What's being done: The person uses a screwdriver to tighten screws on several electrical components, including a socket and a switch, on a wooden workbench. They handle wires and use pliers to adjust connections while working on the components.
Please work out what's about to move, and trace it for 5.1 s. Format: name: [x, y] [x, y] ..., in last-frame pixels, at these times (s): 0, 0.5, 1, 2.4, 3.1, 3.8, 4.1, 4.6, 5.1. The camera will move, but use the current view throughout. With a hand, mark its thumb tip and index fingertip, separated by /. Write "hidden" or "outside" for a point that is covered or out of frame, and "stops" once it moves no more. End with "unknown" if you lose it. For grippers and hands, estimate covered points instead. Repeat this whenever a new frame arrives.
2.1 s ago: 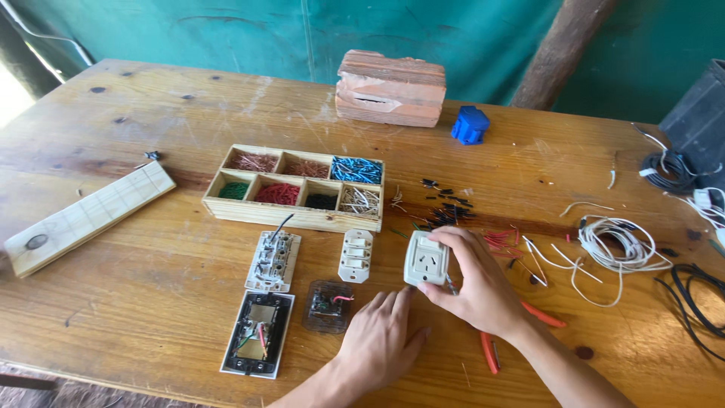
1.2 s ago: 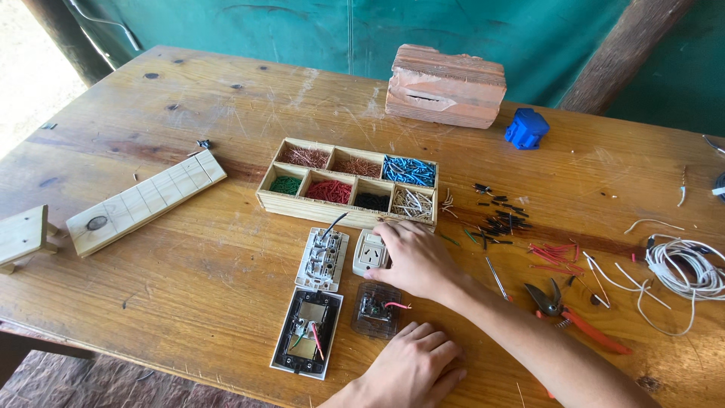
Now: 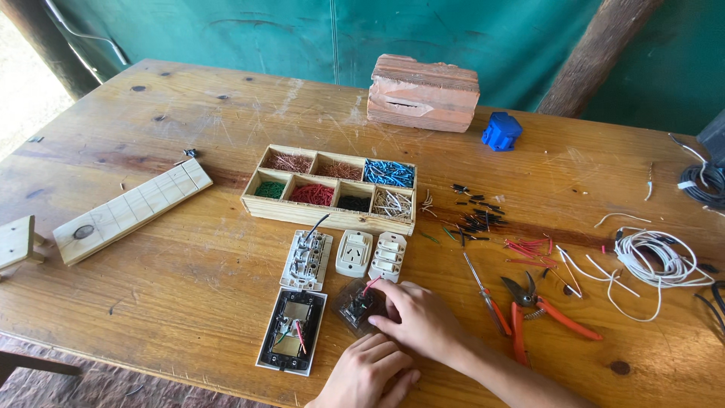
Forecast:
dark translucent socket: [358, 306] [363, 310] [431, 318] [446, 294] stops
red-handled screwdriver: [488, 297] [488, 297] [488, 297] [534, 284] [519, 304] stops
short red wire: [370, 284] [379, 301] [456, 317] [461, 296] [461, 290] [461, 285] [463, 280] [468, 276] [467, 275]
left hand: [417, 371]/[406, 370] [413, 365]/[403, 368] [421, 352]/[410, 341] [472, 317]/[459, 291] [470, 309]/[458, 290] [466, 315]/[456, 294] [463, 314]/[456, 294] [461, 288]/[459, 283] [460, 293]/[454, 289]
right hand: [375, 320]/[371, 289] [377, 323]/[369, 293] [442, 337]/[444, 307] [551, 294]/[536, 288] [529, 307]/[512, 304] [519, 315]/[509, 304] [516, 317]/[505, 298] [515, 317]/[510, 304] [512, 313]/[503, 296]

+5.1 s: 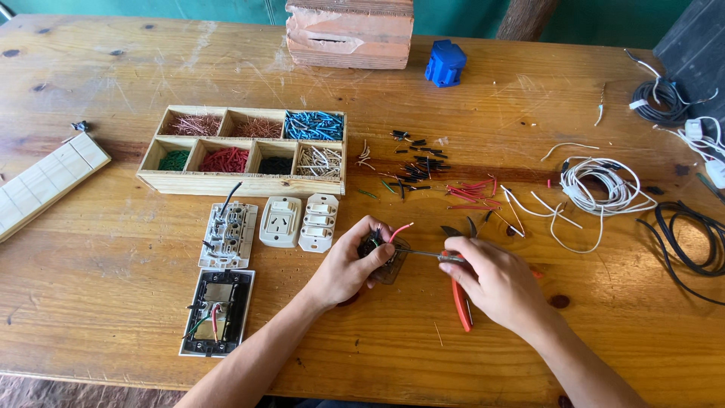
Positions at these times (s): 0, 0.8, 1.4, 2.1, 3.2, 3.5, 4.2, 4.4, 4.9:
right hand: [448, 263]/[439, 247] [451, 259]/[440, 241] [448, 266]/[444, 241] [449, 266]/[448, 249] [453, 263]/[447, 251] [453, 264]/[452, 248] stops

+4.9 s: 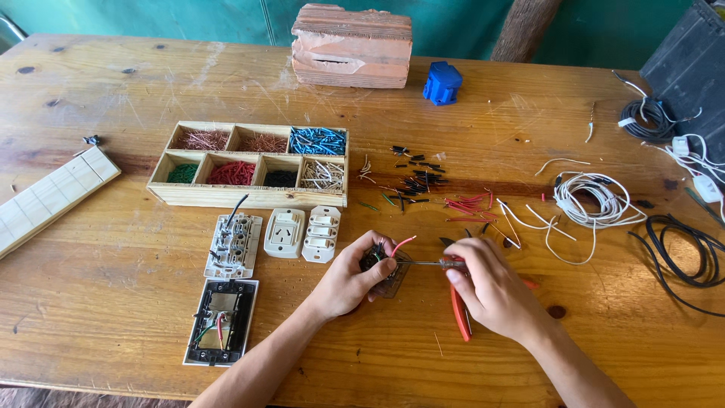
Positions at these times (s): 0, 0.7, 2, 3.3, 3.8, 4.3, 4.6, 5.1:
dark translucent socket: [382, 267] [384, 270] [389, 269] [389, 262] [388, 258] [386, 245] [392, 249] [406, 266]
red-handled screwdriver: [444, 263] [446, 264] [427, 299] [427, 299] [427, 299] [413, 291] [416, 332] [440, 302]
short red wire: [402, 243] [406, 244] [413, 245] [442, 222] [450, 216] hidden hidden hidden
left hand: [395, 260]/[389, 258] [397, 266]/[395, 259] [407, 286]/[401, 262] [404, 273]/[402, 253] [401, 271]/[398, 249] [388, 258]/[388, 234] [396, 262]/[389, 232] [419, 290]/[393, 254]
right hand: [451, 272]/[447, 254] [455, 269]/[445, 253] [421, 270]/[419, 252] [455, 231]/[453, 224] [458, 231]/[455, 220] [403, 303]/[429, 294] [420, 345]/[437, 339] [430, 316]/[430, 305]

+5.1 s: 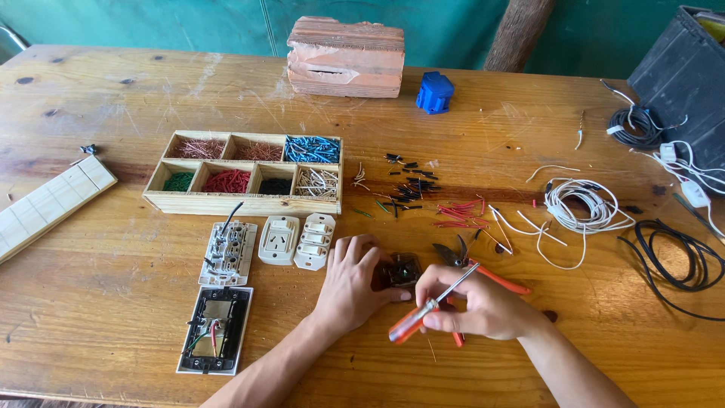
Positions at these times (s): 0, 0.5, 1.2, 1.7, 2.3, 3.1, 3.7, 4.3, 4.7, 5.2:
dark translucent socket: [399, 272] [401, 267] [406, 276] [425, 251] [422, 255] [423, 254] [424, 255] [423, 256] [418, 260] [418, 260]
red-handled screwdriver: [431, 306] [420, 307] [357, 230] [366, 247] [367, 250] [368, 251] [369, 251] [363, 256] stops
left hand: [411, 295]/[386, 259] [411, 318]/[400, 287] [352, 240]/[350, 227] [361, 250]/[362, 237] [361, 253]/[363, 241] [365, 254]/[367, 243] [363, 254]/[366, 243] [367, 260]/[355, 242] [362, 249]/[354, 247] [360, 249]/[354, 244]
right hand: [420, 320]/[421, 310] [403, 325]/[413, 302] [412, 286]/[409, 263] [433, 265]/[424, 242] [430, 268]/[420, 245] [431, 268]/[422, 246] [433, 267]/[421, 246] [434, 267]/[417, 246] [429, 270]/[414, 246] [427, 268]/[414, 245]

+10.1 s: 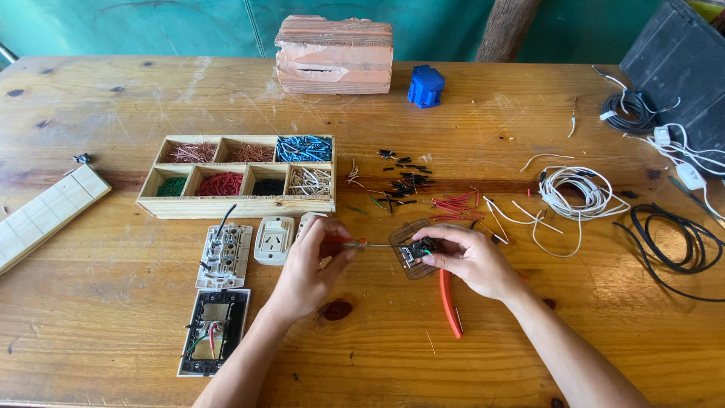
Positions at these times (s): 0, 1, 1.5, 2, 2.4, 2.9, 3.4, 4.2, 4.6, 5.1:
dark translucent socket: [417, 249] [417, 249] [417, 250] [412, 256] [405, 262] [398, 265] [403, 266] stops
red-handled screwdriver: [359, 244] [359, 246] [360, 246] [350, 242] [350, 254] [355, 257] [359, 263] [350, 234] [349, 235] [352, 253]
short black wire: hidden hidden hidden hidden hidden hidden hidden [425, 223] [397, 204] [400, 199]
left hand: [352, 250]/[345, 235] [354, 252]/[343, 238] [356, 254]/[342, 235] [344, 246]/[337, 238] [353, 252]/[344, 248] [357, 259]/[346, 254] [360, 270]/[346, 267] [345, 243]/[336, 244] [343, 241]/[336, 243] [349, 255]/[342, 256]
right hand: [426, 258]/[414, 236] [427, 259]/[415, 236] [427, 258]/[414, 236] [413, 266]/[408, 244] [406, 275]/[403, 244] [403, 255]/[401, 250] [406, 250]/[399, 245] [428, 229]/[424, 219] [407, 218]/[402, 201] [417, 274]/[404, 253]

